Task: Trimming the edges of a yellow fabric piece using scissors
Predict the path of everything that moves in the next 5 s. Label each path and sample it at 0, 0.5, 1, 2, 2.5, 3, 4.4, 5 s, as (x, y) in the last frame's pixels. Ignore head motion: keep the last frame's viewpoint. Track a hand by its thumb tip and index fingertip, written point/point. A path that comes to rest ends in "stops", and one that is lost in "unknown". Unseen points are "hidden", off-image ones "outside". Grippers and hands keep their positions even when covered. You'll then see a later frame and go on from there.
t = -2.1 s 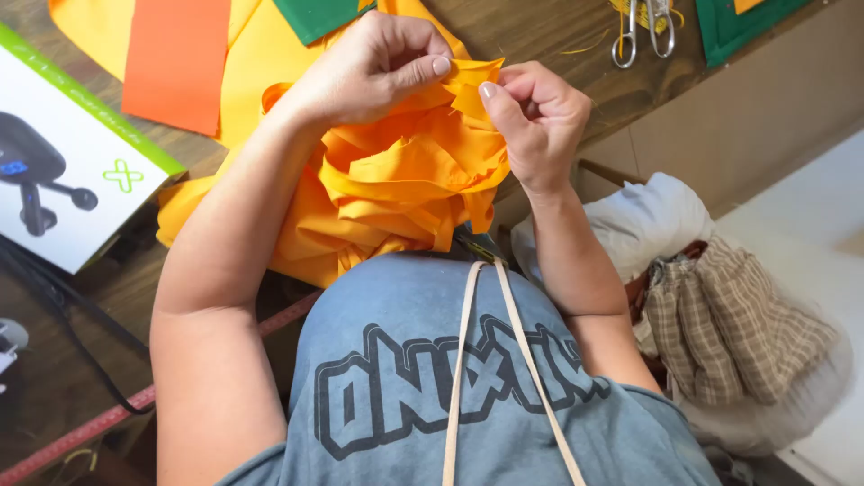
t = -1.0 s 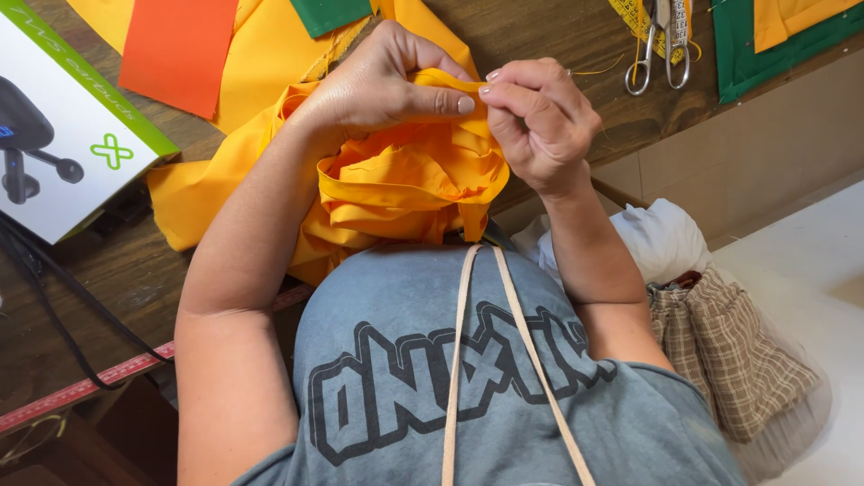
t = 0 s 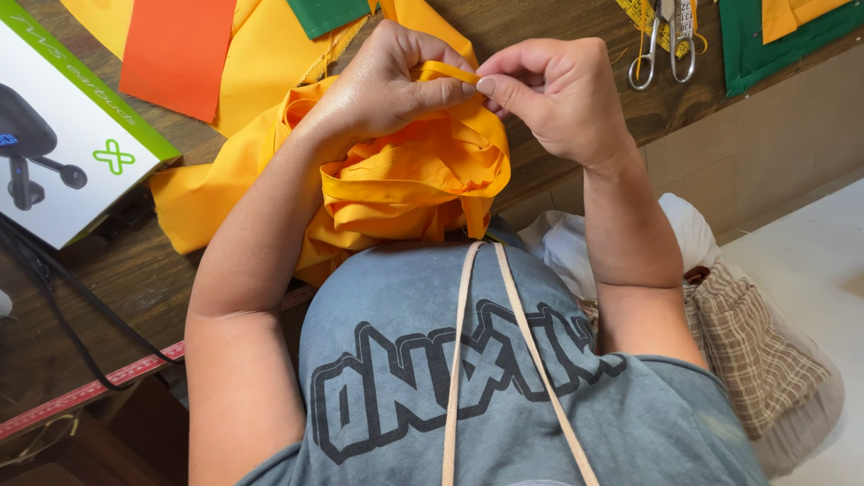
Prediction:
yellow fabric piece: (401, 175) (399, 173) (409, 172) (406, 170) (396, 168) (395, 168) (378, 163) (389, 170)
metal scissors: (664, 27) (664, 27) (672, 40) (620, 78) (582, 105) (560, 94) (559, 112) (549, 126)
left hand: (476, 87)/(478, 90) (472, 85)/(466, 93) (477, 67)/(475, 79) (471, 74)/(474, 77) (449, 88)/(456, 68) (447, 90)/(429, 27) (294, 79)/(305, 70) (356, 37)/(366, 53)
right hand: (477, 79)/(477, 74) (527, 58)/(539, 44) (656, 49)/outside unknown

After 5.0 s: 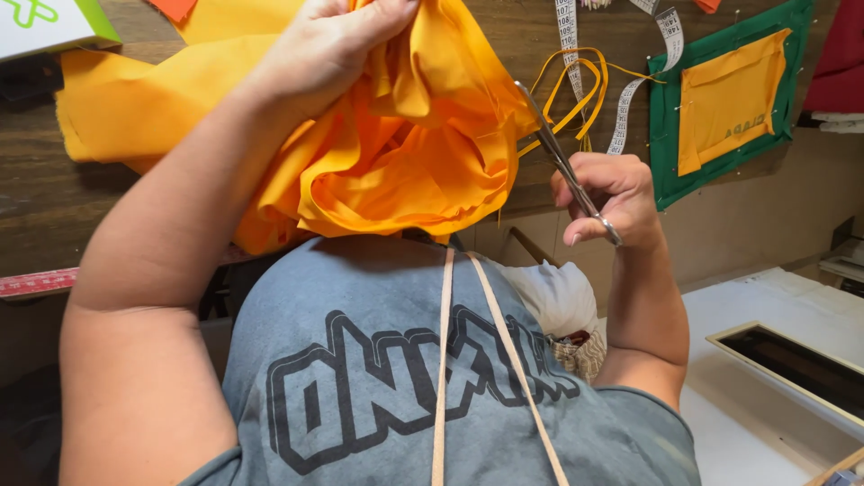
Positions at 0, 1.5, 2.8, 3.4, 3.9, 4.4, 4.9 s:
yellow fabric piece: (391, 149) (397, 141) (404, 137) stops
metal scissors: (556, 154) (559, 149) (565, 138) (560, 129) (563, 134) (564, 125) (572, 125)
left hand: (409, 5)/(410, 25) (489, 17)/(482, 27) (497, 22)/(499, 14) (508, 52)/(506, 40) (510, 54)/(510, 39) (525, 65)/(512, 53) (532, 67)/(518, 58)
right hand: (568, 246)/(566, 206) (569, 248)/(548, 196) (563, 228)/(563, 197) (567, 227)/(553, 180) (562, 232)/(563, 196) (570, 232)/(561, 178) (568, 228)/(571, 185)

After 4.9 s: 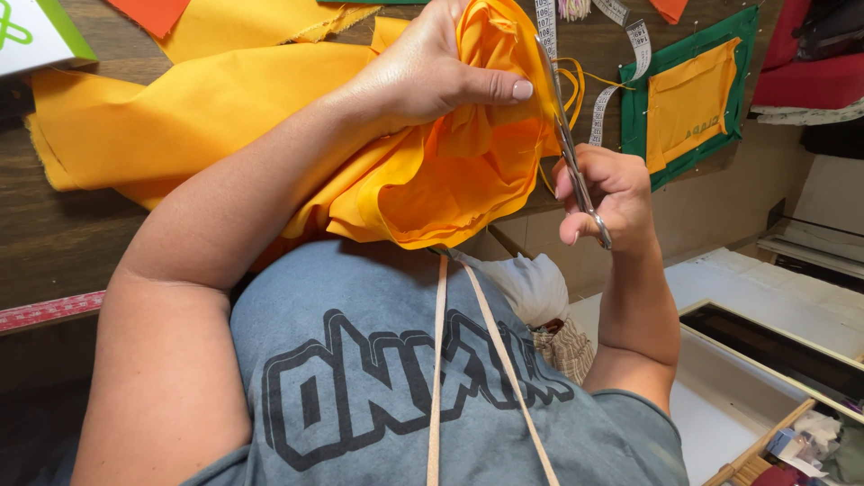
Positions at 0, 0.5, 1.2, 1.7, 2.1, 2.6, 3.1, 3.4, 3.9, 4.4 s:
yellow fabric piece: (412, 155) (394, 151) (370, 159) (372, 145) (369, 145) (374, 144) (374, 150) (375, 145) (369, 149) (380, 148)
metal scissors: (567, 140) (568, 144) (521, 161) (518, 150) (524, 151) (530, 145) (529, 138) (538, 140) (541, 163) (537, 156)
left hand: (535, 89)/(520, 79) (405, 52)/(388, 24) (425, 62)/(408, 63) (438, 52)/(388, 58) (438, 52)/(438, 56) (442, 49)/(435, 49) (462, 58)/(441, 3) (382, 17)/(400, 26) (431, 45)/(389, 48) (438, 75)/(423, 8)
right hand: (567, 241)/(565, 197) (576, 243)/(575, 204) (554, 266)/(538, 220) (547, 253)/(526, 194) (541, 250)/(539, 202) (545, 250)/(545, 202) (547, 246)/(545, 194) (554, 243)/(555, 199) (568, 261)/(558, 213) (577, 256)/(552, 201)

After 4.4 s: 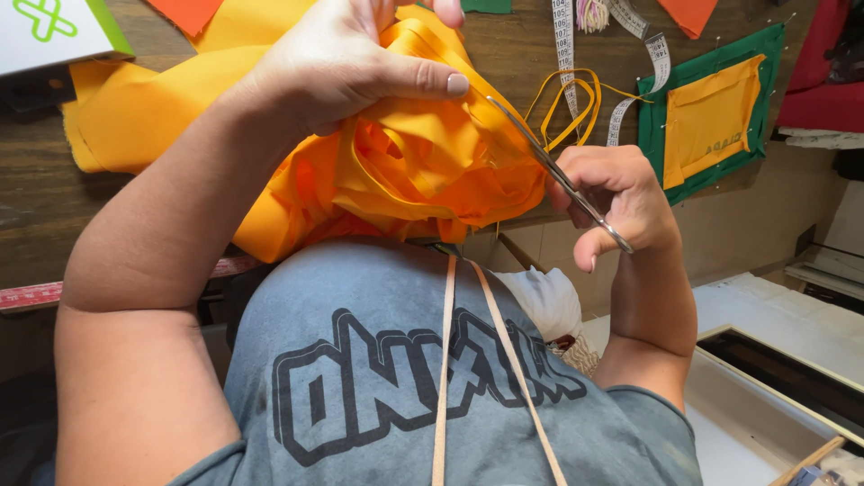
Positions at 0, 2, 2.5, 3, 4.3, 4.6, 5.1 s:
yellow fabric piece: (402, 155) hidden (376, 150) (383, 149) (383, 155) (380, 156) (381, 163)
metal scissors: (553, 169) (517, 188) (536, 203) (539, 199) (542, 183) (538, 183) (536, 165)
right hand: (590, 267)/(568, 213) (512, 277)/(517, 244) (535, 298)/(524, 251) (538, 290)/(528, 248) (534, 274)/(536, 235) (526, 276)/(539, 240) (525, 269)/(544, 218)

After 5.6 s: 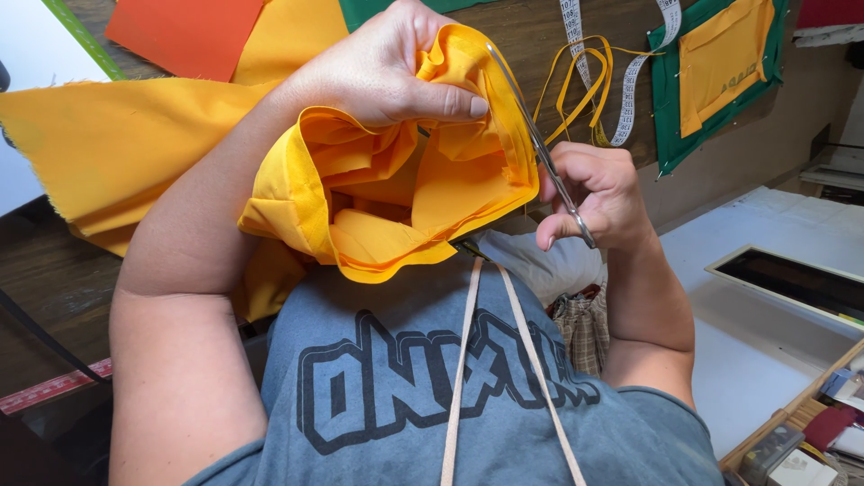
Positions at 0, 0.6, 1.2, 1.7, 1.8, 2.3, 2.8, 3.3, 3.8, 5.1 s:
yellow fabric piece: (385, 175) (381, 180) (373, 179) (372, 183) (371, 190) (388, 192) (419, 162) (377, 150) stops
metal scissors: (540, 144) (533, 138) (533, 141) (541, 141) (547, 144) (546, 160) (534, 176) (524, 159) (518, 145) (530, 128)
left hand: (490, 113)/(472, 107) (494, 100)/(485, 111) (489, 103)/(479, 119) (441, 145)/(465, 55) (370, 170)/(392, 61) (364, 96)/(324, 72) outside (427, 39)/(423, 11) (463, 65)/(438, 42) (452, 27)/outside
right hand: (541, 249)/(551, 203) (555, 253)/(542, 191) (544, 247)/(551, 199) (557, 251)/(563, 206) (562, 250)/(567, 204) (573, 255)/(559, 212) (563, 269)/(540, 234) (545, 250)/(532, 219) (543, 237)/(513, 193) (546, 220)/(526, 184)

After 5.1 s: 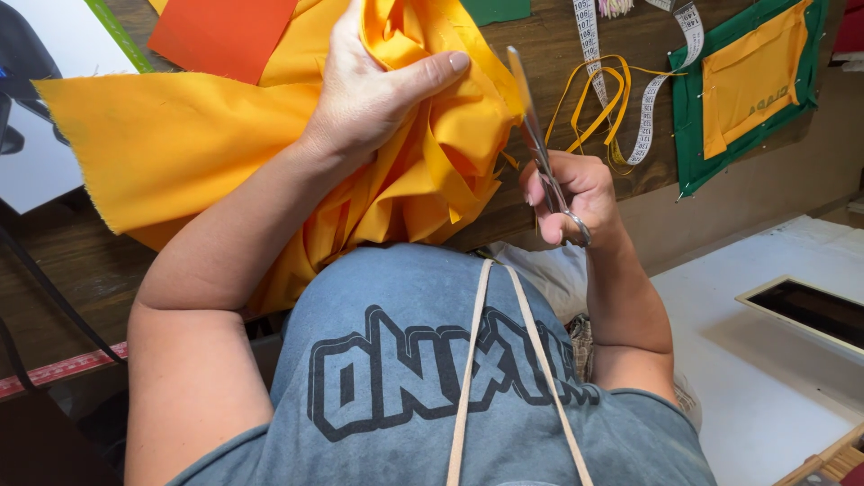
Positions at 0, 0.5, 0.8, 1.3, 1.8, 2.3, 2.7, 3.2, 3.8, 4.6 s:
metal scissors: (540, 149) (535, 151) (539, 151) (536, 151) (534, 143) (534, 146) (534, 147) (529, 140) (529, 143) (525, 133)
left hand: (465, 56)/(427, 13) (471, 65)/(434, 19) (477, 69)/(440, 21) (478, 70)/(440, 23) (484, 82)/(443, 27) (484, 78)/(443, 24) (485, 76)/(445, 23) (493, 90)/(456, 29) (462, 38)/(460, 47) (472, 49)/(464, 63)
right hand: (551, 237)/(536, 202) (554, 243)/(531, 200) (556, 247)/(536, 206) (549, 248)/(543, 210) (556, 243)/(533, 195) (538, 243)/(540, 205) (537, 244)/(536, 206) (538, 234)/(531, 192) (535, 240)/(534, 202) (528, 228)/(526, 189)

